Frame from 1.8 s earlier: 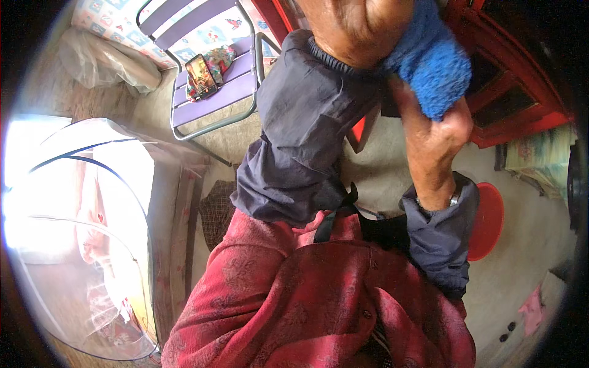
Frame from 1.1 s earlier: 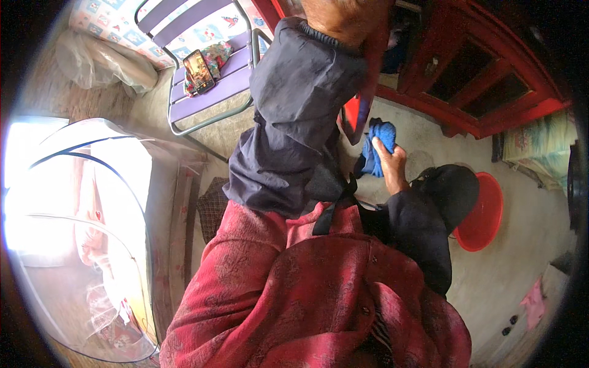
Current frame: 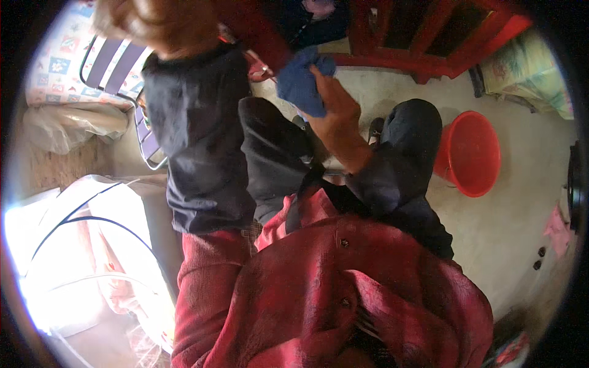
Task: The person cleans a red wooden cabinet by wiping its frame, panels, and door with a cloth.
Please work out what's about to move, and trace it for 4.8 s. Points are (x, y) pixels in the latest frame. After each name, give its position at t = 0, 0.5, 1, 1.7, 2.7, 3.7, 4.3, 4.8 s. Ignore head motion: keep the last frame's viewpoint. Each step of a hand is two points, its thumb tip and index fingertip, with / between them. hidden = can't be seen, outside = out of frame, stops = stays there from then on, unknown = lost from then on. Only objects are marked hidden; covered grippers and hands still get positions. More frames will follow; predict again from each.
blue cloth: (302, 79) (309, 117) (309, 123) (330, 128) stops
red wooden cabinet door: (250, 32) (233, 12) (259, 19) (165, 112) (154, 126) (160, 112) (160, 115) (155, 115)
right hand: (279, 107)/(294, 72) (300, 124)/(311, 118) (305, 125)/(320, 126) (322, 128)/(334, 131) (321, 126)/(336, 128) stops

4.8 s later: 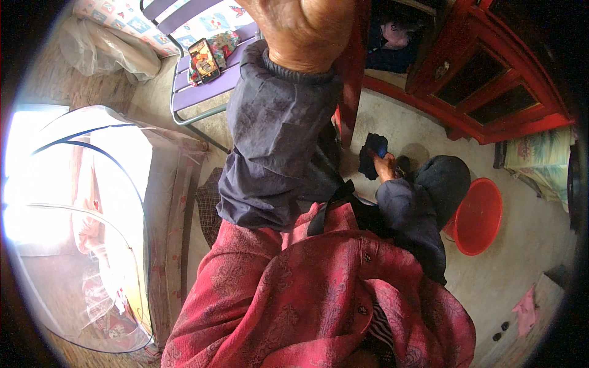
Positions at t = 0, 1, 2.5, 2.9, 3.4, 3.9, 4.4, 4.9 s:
blue cloth: (373, 153) (373, 153) (373, 152) (373, 153) (368, 153) (360, 119) (330, 88) (341, 130)
red wooden cabinet door: (352, 74) (352, 75) (347, 73) (348, 69) (392, 13) (365, 19) (323, 25) (316, 25)
right hand: (364, 149)/(376, 158) (365, 150)/(376, 159) (365, 150)/(375, 156) (365, 151)/(375, 158) (363, 148)/(368, 152) (357, 114)/(352, 121) (325, 81)/(323, 90) (333, 121)/(334, 129)

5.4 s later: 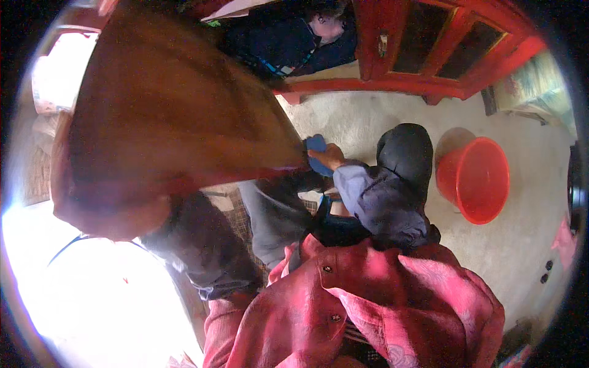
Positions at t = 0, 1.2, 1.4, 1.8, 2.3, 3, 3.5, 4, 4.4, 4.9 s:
blue cloth: (317, 152) (288, 111) (280, 100) (270, 94) (233, 39) (219, 29) (211, 22) (237, 112) (296, 150) (233, 109)
red wooden cabinet door: (170, 115) (95, 205) (154, 230) (160, 220) (94, 190) (96, 192) (152, 228) (159, 224) (158, 224) (163, 217)
left hand: (110, 124)/(100, 98) (68, 174)/(43, 232) (62, 174)/(42, 173) (66, 156)/(45, 160) (68, 173)/(41, 223) (78, 150)/(42, 239) (70, 161)/(48, 196) (62, 174)/(53, 153) (58, 187)/(57, 147) (64, 173)/(60, 143)
right hand: (311, 152)/(322, 155) (244, 108)/(261, 102) (253, 111)/(265, 106) (249, 115)/(260, 99) (201, 75)/(225, 38) (201, 70)/(208, 60) (180, 52)/(198, 28) (221, 143)/(230, 119) (287, 157)/(295, 153) (222, 144)/(225, 121)

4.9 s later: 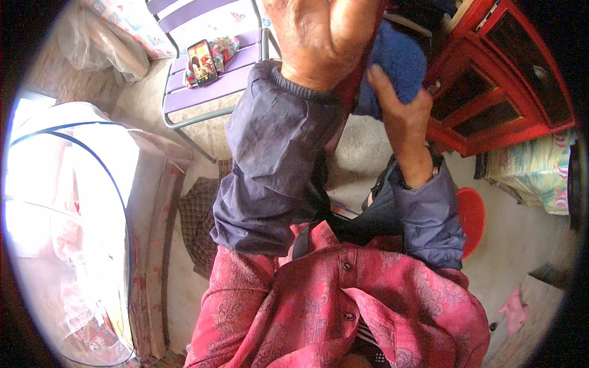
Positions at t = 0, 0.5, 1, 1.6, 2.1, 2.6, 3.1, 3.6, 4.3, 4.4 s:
blue cloth: (394, 66) (352, 147) (354, 169) (360, 172) (361, 153) (322, 103) (330, 77) (312, 64) (315, 93) (313, 80)
red wooden cabinet door: (354, 83) (354, 85) (348, 104) (340, 117) (338, 76) outside (323, 2) (322, 4) (311, 13) (316, 21)
left hand: outside outside outside outside outside outside outside outside outside (309, 7)/outside
right hand: (363, 82)/(371, 69) (341, 148)/(345, 153) (347, 168)/(353, 177) (353, 172)/(358, 180) (354, 158)/(357, 159) (318, 114)/(325, 108) (327, 77)/(325, 84) (309, 67)/(311, 67) (310, 97)/(315, 101) (308, 83)/(313, 90)

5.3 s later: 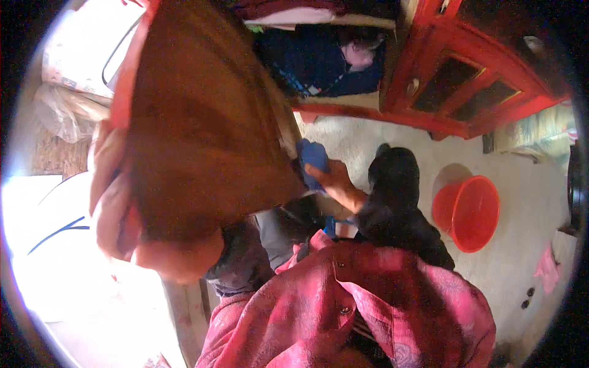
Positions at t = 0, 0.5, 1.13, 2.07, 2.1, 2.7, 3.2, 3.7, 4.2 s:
blue cloth: (312, 162) (242, 154) (119, 38) (115, 66) (111, 74) (112, 72) (74, 172) hidden hidden
red wooden cabinet door: (207, 129) (126, 154) (107, 154) (150, 153) (152, 155) (161, 191) (158, 193) (159, 171) (160, 179)
left hand: (150, 250)/(129, 162) (151, 239)/(124, 160) (197, 253)/(134, 157) (222, 182)/(144, 142) (219, 178)/(145, 137) (187, 194)/(132, 163) (177, 199)/(133, 157) (200, 174)/(133, 152) (186, 174)/(131, 153)
right hand: (306, 168)/(314, 173) (241, 201)/(242, 161) (113, 27)/(133, 5) (91, 61)/(117, 31) (90, 68)/(113, 35) (152, 104)/(135, 70) (68, 183)/(46, 132) (69, 87)/(97, 55) (51, 123)/(83, 91)

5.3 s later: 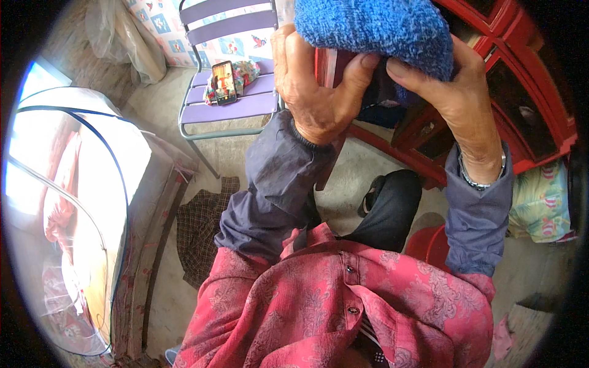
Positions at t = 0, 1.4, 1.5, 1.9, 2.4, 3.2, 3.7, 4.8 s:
blue cloth: (375, 29) (386, 11) (384, 10) (386, 13) (398, 28) (381, 83) (338, 117) (341, 4)
red wooden cabinet door: (335, 72) (353, 59) (350, 59) (350, 60) (350, 58) (368, 69) (373, 62) (351, 52)
left hand: (381, 59)/(332, 26) (390, 60)/(340, 24) (387, 60)/(337, 24) (388, 61)/(338, 24) (374, 53)/(333, 18) (353, 45)/(328, 15) (326, 47)/(318, 16) (304, 82)/(294, 28)
right hand: (392, 69)/(393, 42) outside outside outside (379, 34)/(384, 31) (377, 106)/(380, 88) (339, 114)/(339, 111) (339, 0)/(338, 5)

